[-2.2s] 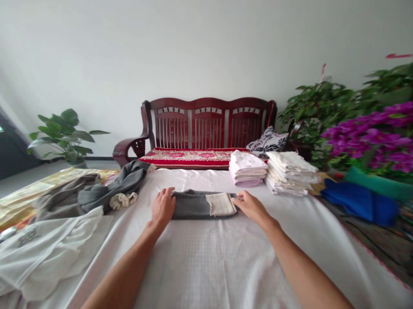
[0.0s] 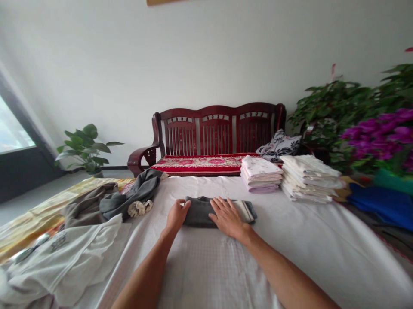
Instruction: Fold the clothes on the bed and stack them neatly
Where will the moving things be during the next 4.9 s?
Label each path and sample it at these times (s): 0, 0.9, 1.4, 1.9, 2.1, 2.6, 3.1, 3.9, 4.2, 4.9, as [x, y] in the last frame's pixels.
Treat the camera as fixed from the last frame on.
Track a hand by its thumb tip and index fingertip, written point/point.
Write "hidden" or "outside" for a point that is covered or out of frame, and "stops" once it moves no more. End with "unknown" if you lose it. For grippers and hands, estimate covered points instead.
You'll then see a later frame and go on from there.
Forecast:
gray garment with plain cream band: [217, 212] [219, 209] [217, 209] [228, 214] [230, 212] [230, 206] [233, 209] [234, 212] stops
left hand: [190, 202]/[188, 204] [193, 201]/[193, 203] [200, 198]/[201, 198] [227, 198]/[227, 195] [224, 204]/[227, 195] [215, 222]/[222, 202] [216, 224]/[228, 208] [228, 203]/[227, 193] [232, 210]/[229, 198] [213, 206]/[211, 206]
right hand: [209, 214]/[210, 201] [208, 225]/[204, 220] [213, 223]/[211, 222] [229, 194]/[221, 205] [223, 201]/[223, 206] [235, 202]/[230, 199] [242, 207]/[242, 196] [235, 202]/[231, 192] [236, 209]/[233, 197] [241, 205]/[237, 195]

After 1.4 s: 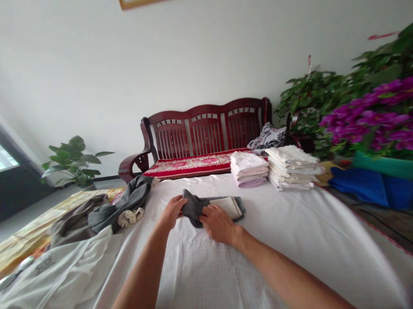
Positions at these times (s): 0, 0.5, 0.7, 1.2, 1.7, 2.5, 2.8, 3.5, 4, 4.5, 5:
gray garment with plain cream band: [205, 209] [215, 212] [218, 209] [218, 204] [222, 206] [223, 209] [223, 209] [223, 209] [222, 206] [223, 203] [220, 201]
left hand: [189, 199]/[190, 199] [215, 196]/[216, 193] [213, 202]/[216, 193] [206, 221]/[212, 201] [207, 222]/[218, 205] [218, 201]/[217, 191] [222, 207]/[219, 195] [203, 206]/[202, 205] [209, 203]/[209, 203] [219, 201]/[220, 200] [211, 197]/[216, 197]
right hand: [203, 222]/[201, 222] [216, 192]/[210, 204] [212, 199]/[212, 204] [223, 199]/[219, 196] [231, 203]/[230, 192] [224, 199]/[220, 189] [226, 205]/[223, 194] [231, 201]/[227, 192] [234, 201]/[233, 193] [231, 200]/[235, 186] [230, 198]/[226, 190]

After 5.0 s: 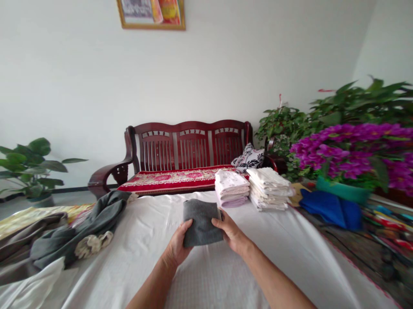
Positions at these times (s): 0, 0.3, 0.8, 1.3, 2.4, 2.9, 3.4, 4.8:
gray garment with plain cream band: [203, 223] [202, 224] [214, 201] [226, 170] [229, 178] stops
gray pants with ruffled lace cuffs: [84, 229] [84, 229] [84, 229] [84, 229] [84, 229] [84, 229] [84, 229] [90, 223]
left hand: [193, 218]/[198, 218] [191, 219]/[198, 218] [195, 217]/[197, 210] [194, 216]/[196, 211] [196, 216]/[197, 211] [195, 217]/[196, 212] [192, 217]/[192, 213] [70, 251]/[65, 235]
right hand: [212, 220]/[209, 210] [212, 222]/[207, 213] [221, 193]/[223, 188] [230, 166]/[234, 164] [234, 170]/[234, 163] unknown

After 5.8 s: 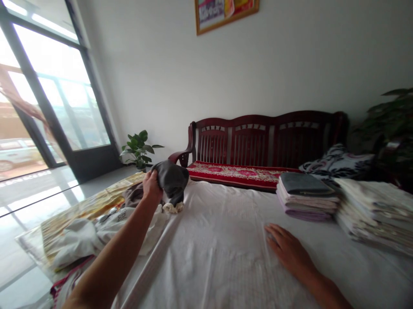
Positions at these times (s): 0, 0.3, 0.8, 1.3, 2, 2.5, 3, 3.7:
gray pants with ruffled lace cuffs: [172, 181] [232, 219] [234, 227] [258, 234] [250, 231] [247, 231] [264, 219] [263, 235]
left hand: [158, 169]/[158, 173] [219, 206]/[218, 205] [197, 214]/[201, 207] [194, 214]/[197, 207] [192, 211]/[189, 201] [192, 208]/[190, 207] [189, 206]/[190, 204] [208, 207]/[215, 202]
right hand: [270, 237]/[265, 229] [276, 231]/[270, 224] [266, 245]/[261, 223] [306, 221]/[301, 210] [274, 270]/[256, 252] [280, 248]/[274, 228] [322, 220]/[309, 215] [289, 239]/[277, 227]

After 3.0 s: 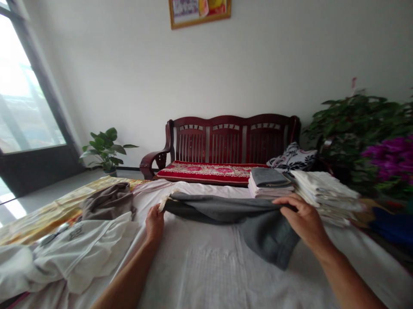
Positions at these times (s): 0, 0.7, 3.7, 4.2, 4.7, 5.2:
gray pants with ruffled lace cuffs: [236, 213] [235, 228] [222, 229] [234, 232] [236, 237] [234, 232]
left hand: [164, 209]/[165, 207] [185, 207]/[191, 202] [166, 203]/[161, 194] unknown
right hand: [281, 208]/[272, 205] [257, 228]/[248, 219] unknown

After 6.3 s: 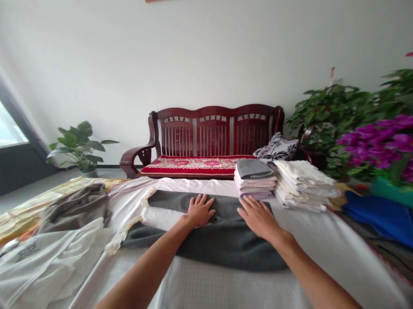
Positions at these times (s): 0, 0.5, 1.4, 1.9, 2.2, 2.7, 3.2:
left hand: [214, 211]/[212, 198] [168, 199]/[169, 192] [126, 220]/[129, 216] [139, 229]/[144, 218] [168, 277]/[173, 274] [189, 249]/[196, 241] [160, 267]/[171, 242]
right hand: [240, 210]/[240, 200] [236, 216]/[237, 203] [237, 213]/[238, 201] [240, 211]/[237, 204] [231, 226]/[229, 212] [207, 248]/[207, 226] [264, 245]/[259, 226]

